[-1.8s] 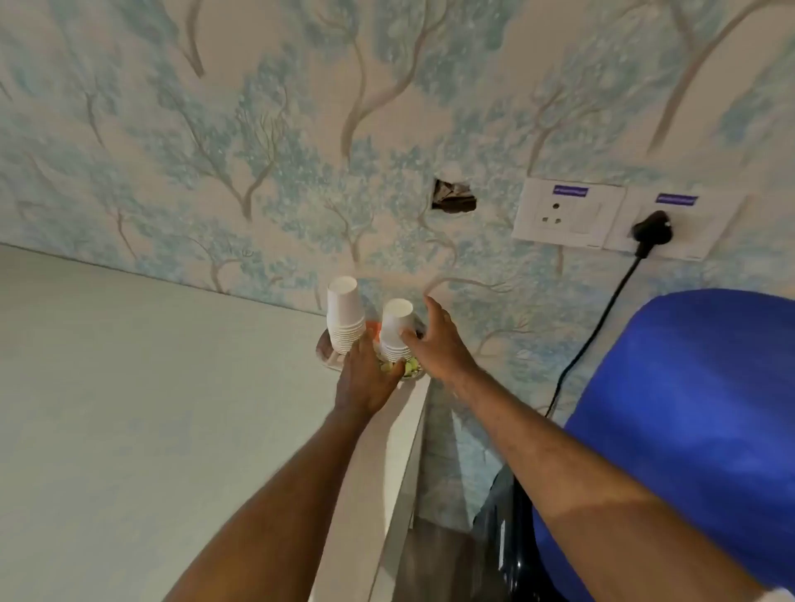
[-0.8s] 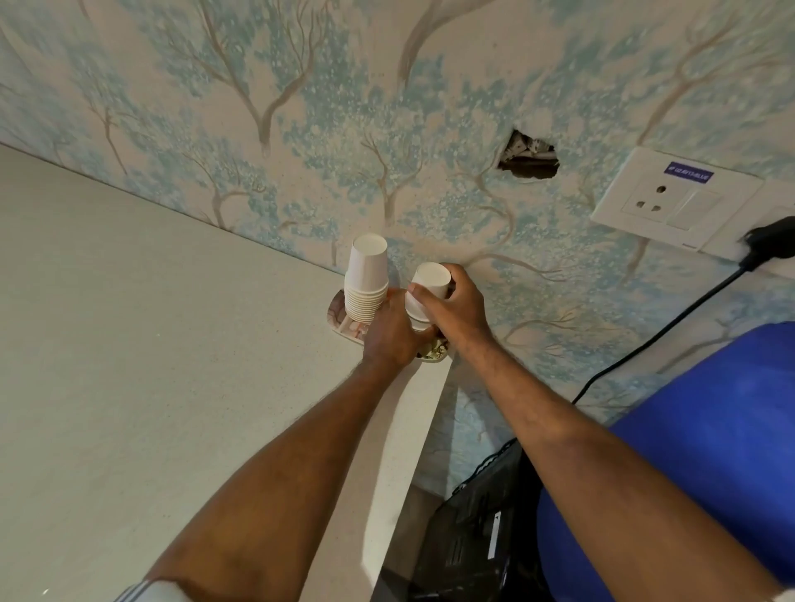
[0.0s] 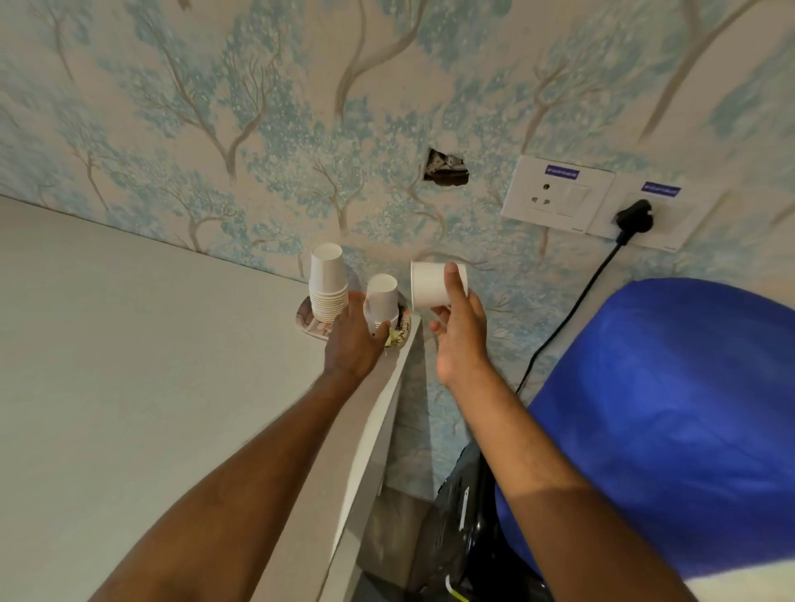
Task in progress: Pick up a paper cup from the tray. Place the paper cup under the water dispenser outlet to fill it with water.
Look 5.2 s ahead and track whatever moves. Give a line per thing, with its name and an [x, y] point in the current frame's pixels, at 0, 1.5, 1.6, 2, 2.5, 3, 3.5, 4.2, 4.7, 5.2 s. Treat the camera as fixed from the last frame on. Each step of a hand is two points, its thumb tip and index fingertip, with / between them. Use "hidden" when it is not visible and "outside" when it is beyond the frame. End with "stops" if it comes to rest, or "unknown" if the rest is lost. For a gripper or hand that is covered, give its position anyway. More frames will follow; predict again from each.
white paper cup: [439, 284] outside outside outside outside stops
left hand: [391, 324]/[366, 298] outside/[472, 585] outside/[469, 563] [499, 551]/[469, 509] stops
right hand: [446, 272]/[445, 279] outside outside outside outside outside outside outside outside outside

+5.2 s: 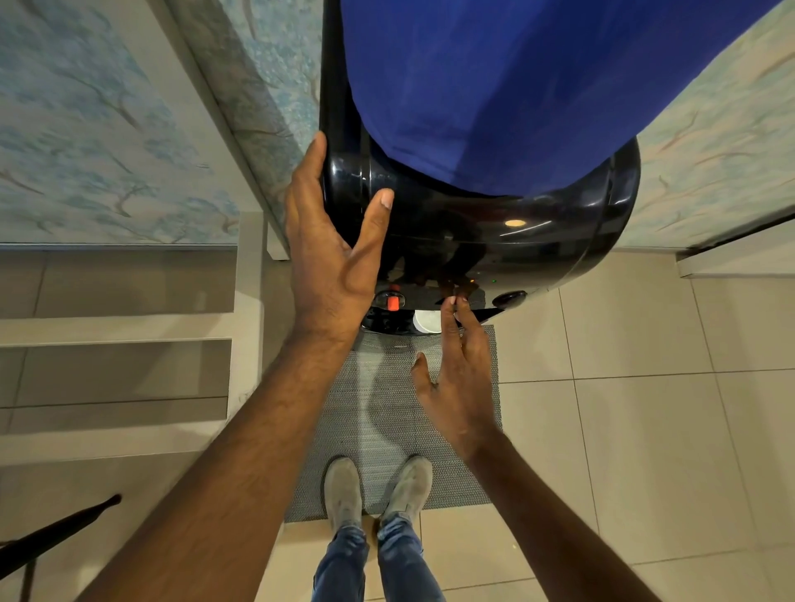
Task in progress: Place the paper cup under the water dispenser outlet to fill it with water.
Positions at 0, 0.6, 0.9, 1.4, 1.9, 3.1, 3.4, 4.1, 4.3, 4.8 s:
white paper cup: [429, 320] [429, 320] [429, 320] [429, 320] [429, 320] [429, 320] [429, 320] [431, 319] [432, 320] [447, 342]
right hand: [421, 357]/[454, 301] [424, 357]/[455, 302] [423, 358]/[456, 300] [421, 359]/[456, 300] [423, 358]/[457, 300] [423, 359]/[456, 301] [425, 366]/[459, 309] [410, 328]/[440, 306] [415, 327]/[438, 306] [429, 360]/[452, 329]

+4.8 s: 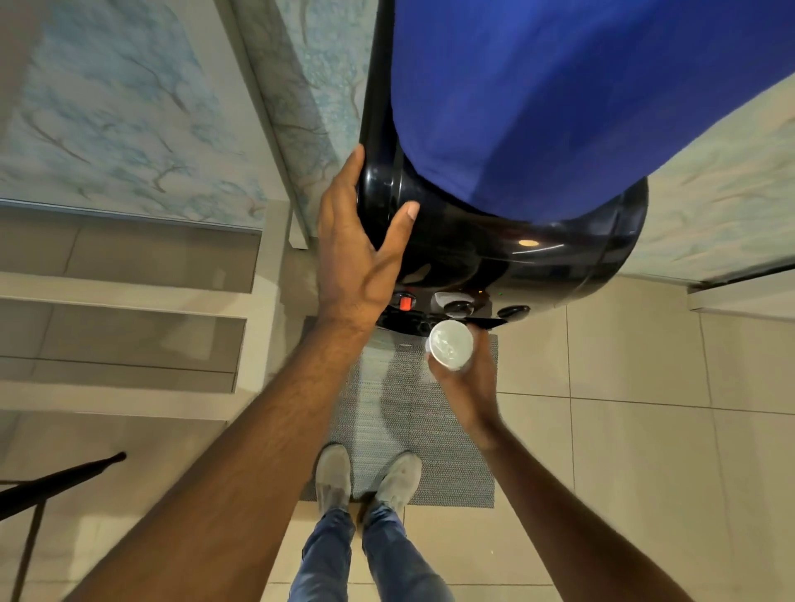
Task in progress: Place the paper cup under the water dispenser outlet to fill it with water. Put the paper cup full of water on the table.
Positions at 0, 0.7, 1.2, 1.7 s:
white paper cup: [450, 345] [534, 286] hidden outside
left hand: [408, 205]/[354, 156] [347, 113]/[277, 30] unknown
right hand: [431, 359]/[456, 333] [463, 319]/[561, 223] unknown

